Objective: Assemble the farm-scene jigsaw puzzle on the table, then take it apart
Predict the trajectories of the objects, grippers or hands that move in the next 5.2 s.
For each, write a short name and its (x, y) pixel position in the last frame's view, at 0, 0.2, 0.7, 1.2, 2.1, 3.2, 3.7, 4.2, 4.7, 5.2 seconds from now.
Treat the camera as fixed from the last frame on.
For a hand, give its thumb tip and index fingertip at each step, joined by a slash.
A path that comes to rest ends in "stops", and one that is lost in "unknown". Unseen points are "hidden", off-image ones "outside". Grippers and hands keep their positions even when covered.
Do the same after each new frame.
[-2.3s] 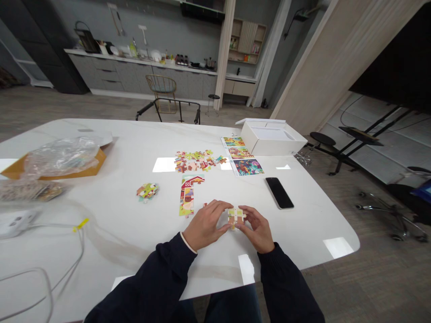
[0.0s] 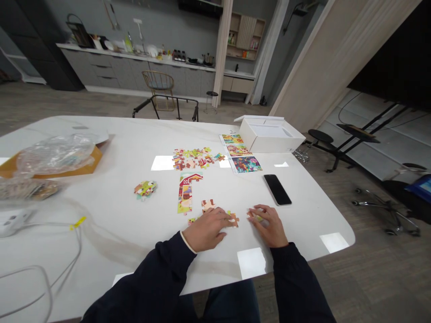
yellow-green puzzle piece: (145, 188) (145, 188) (143, 188) (143, 188) (199, 191) (200, 197) (206, 198) (233, 183) stops
left hand: (226, 234)/(238, 227) (217, 215)/(223, 209) (145, 193)/(140, 187) (144, 194)/(139, 186) (200, 197)/(193, 194) (204, 205)/(203, 193) (205, 205)/(203, 196) (201, 202)/(200, 192) (200, 201)/(199, 191) (177, 188)/(180, 181)
right hand: (252, 216)/(250, 210) (253, 215)/(252, 210) (256, 213)/(258, 206) (258, 212)/(258, 206) (203, 188)/(205, 183) (203, 195)/(209, 188) (204, 209)/(204, 193) (234, 189)/(234, 179) (238, 188)/(236, 180) (235, 184)/(238, 168)

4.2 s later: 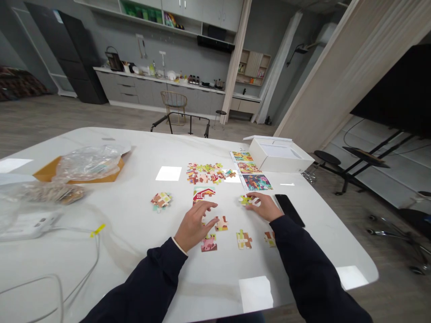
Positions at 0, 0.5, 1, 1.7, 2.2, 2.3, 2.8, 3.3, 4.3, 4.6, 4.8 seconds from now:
brown and green fence puzzle piece: (162, 199) (162, 199) (162, 199) (163, 198) (225, 217) (227, 214) (228, 212) (232, 219) (261, 242) stops
left hand: (217, 218)/(216, 208) (216, 217)/(215, 207) (194, 203)/(197, 195) (163, 205)/(160, 197) (218, 225)/(224, 208) (223, 222)/(228, 204) (224, 219)/(222, 208) (229, 228)/(226, 219) (259, 254)/(258, 240) stops
right hand: (246, 207)/(246, 197) (249, 206)/(247, 198) (249, 202)/(252, 186) (228, 207)/(228, 208) (222, 215)/(220, 213) (226, 210)/(227, 211) (235, 202)/(234, 207) (278, 231)/(276, 223) (267, 235)/(267, 230) stops

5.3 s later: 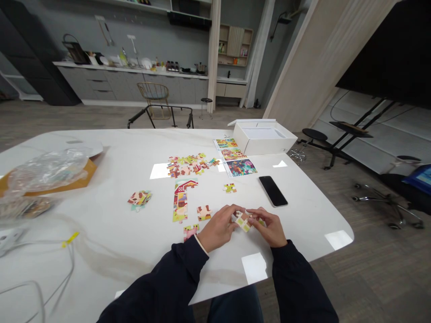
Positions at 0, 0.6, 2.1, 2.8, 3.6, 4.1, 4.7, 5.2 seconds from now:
brown and green fence puzzle piece: (243, 222) (240, 216) (233, 212) stops
left hand: (235, 225)/(245, 213) (241, 226)/(240, 210) (233, 222)/(229, 208) (232, 219)/(228, 205) (231, 221)/(228, 207) (234, 222)/(231, 209) (233, 221)/(229, 205) (232, 220)/(229, 204)
right hand: (249, 219)/(247, 212) (251, 217)/(249, 216) (262, 208)/(261, 209) (251, 224)/(244, 211) (257, 226)/(253, 211) (257, 226)/(253, 212) (251, 226)/(251, 214) (255, 227)/(250, 216)

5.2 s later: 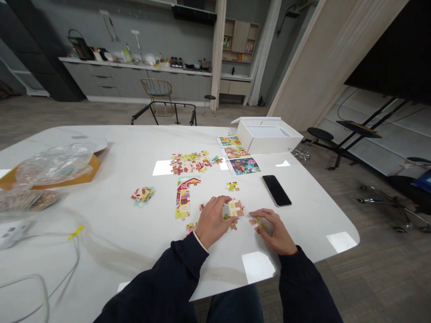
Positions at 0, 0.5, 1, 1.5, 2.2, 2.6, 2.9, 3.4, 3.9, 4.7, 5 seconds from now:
brown and green fence puzzle piece: (235, 208) (235, 208) (235, 208) (236, 214) (241, 222) (245, 220) (245, 220) (245, 220) (259, 218) (270, 215) (268, 215)
left hand: (235, 218)/(232, 202) (235, 218)/(232, 203) (236, 218)/(232, 202) (242, 227)/(237, 208) (237, 227)/(243, 216) (240, 232)/(241, 213) (230, 227)/(235, 219) (235, 233)/(237, 216) (234, 232)/(237, 215) (230, 226)/(234, 220) (230, 226)/(235, 220)
right hand: (257, 226)/(253, 215) (256, 219)/(256, 210) (253, 221)/(255, 209) (252, 221)/(254, 211) (259, 223)/(255, 211) (256, 222)/(254, 210) (257, 222)/(254, 211) (246, 227)/(245, 215) (264, 223)/(264, 214) (274, 219)/(268, 210) (273, 219)/(266, 209)

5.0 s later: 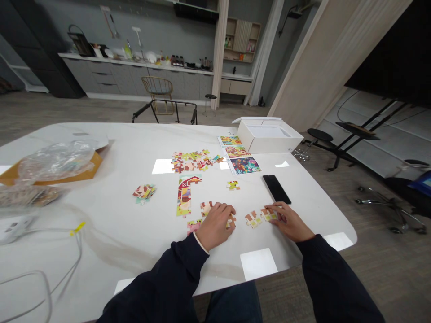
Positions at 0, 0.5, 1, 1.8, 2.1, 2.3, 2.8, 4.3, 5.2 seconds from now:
brown and green fence puzzle piece: (268, 214) (265, 214) (261, 214) (260, 214) (260, 214) (256, 217) (259, 214) (264, 211) (264, 211)
cream and red-brown spotted puzzle piece: (144, 192) (144, 192) (144, 192) (144, 192) (144, 192) (144, 192) (144, 192) (137, 192) (242, 194)
left hand: (231, 224)/(236, 218) (247, 243)/(251, 231) (242, 237)/(246, 230) (241, 236)/(247, 225) (241, 236)/(247, 225) (242, 239)/(249, 224) (230, 229)/(232, 215) (144, 195)/(139, 186) (195, 197)/(196, 191)
right hand: (272, 218)/(266, 208) (265, 219)/(263, 210) (262, 219)/(262, 211) (260, 217)/(257, 210) (261, 218)/(255, 209) (255, 222)/(249, 212) (255, 222)/(252, 211) (260, 218)/(259, 207) (240, 192)/(243, 189)

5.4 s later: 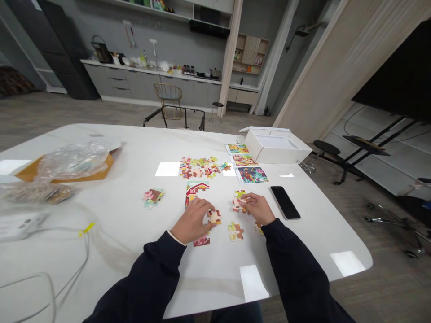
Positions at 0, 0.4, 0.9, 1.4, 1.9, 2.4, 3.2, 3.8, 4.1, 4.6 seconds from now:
cream and red-brown spotted puzzle piece: (239, 205) (230, 208) stops
left hand: (212, 223)/(214, 214) (211, 220)/(214, 215) (216, 220)/(222, 215) (214, 221)/(221, 217) (214, 220)/(222, 217) (213, 219)/(225, 217) (219, 220)/(224, 217) (216, 221)/(224, 218) (217, 221)/(224, 219) (217, 221)/(222, 210)
right hand: (237, 202)/(240, 200) (229, 205)/(231, 204) (228, 209)/(229, 208) (229, 209)/(230, 209) (229, 209)/(229, 209) (228, 209)/(229, 210) (227, 213)/(230, 209) (229, 218)/(229, 209) stops

